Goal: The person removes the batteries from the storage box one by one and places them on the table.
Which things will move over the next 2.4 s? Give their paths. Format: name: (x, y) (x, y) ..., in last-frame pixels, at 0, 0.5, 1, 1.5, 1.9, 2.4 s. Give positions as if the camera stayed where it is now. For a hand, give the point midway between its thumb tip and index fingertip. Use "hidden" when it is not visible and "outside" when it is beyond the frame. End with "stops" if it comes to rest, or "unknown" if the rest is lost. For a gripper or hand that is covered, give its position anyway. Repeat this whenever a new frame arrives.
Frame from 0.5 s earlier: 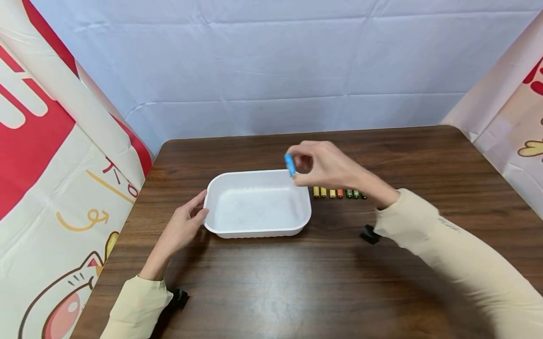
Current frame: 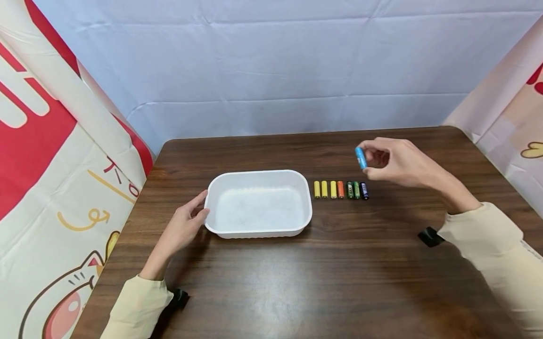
light blue battery: (361, 158) (378, 179) (374, 188) stops
right hand: (370, 165) (384, 181) (381, 189) stops

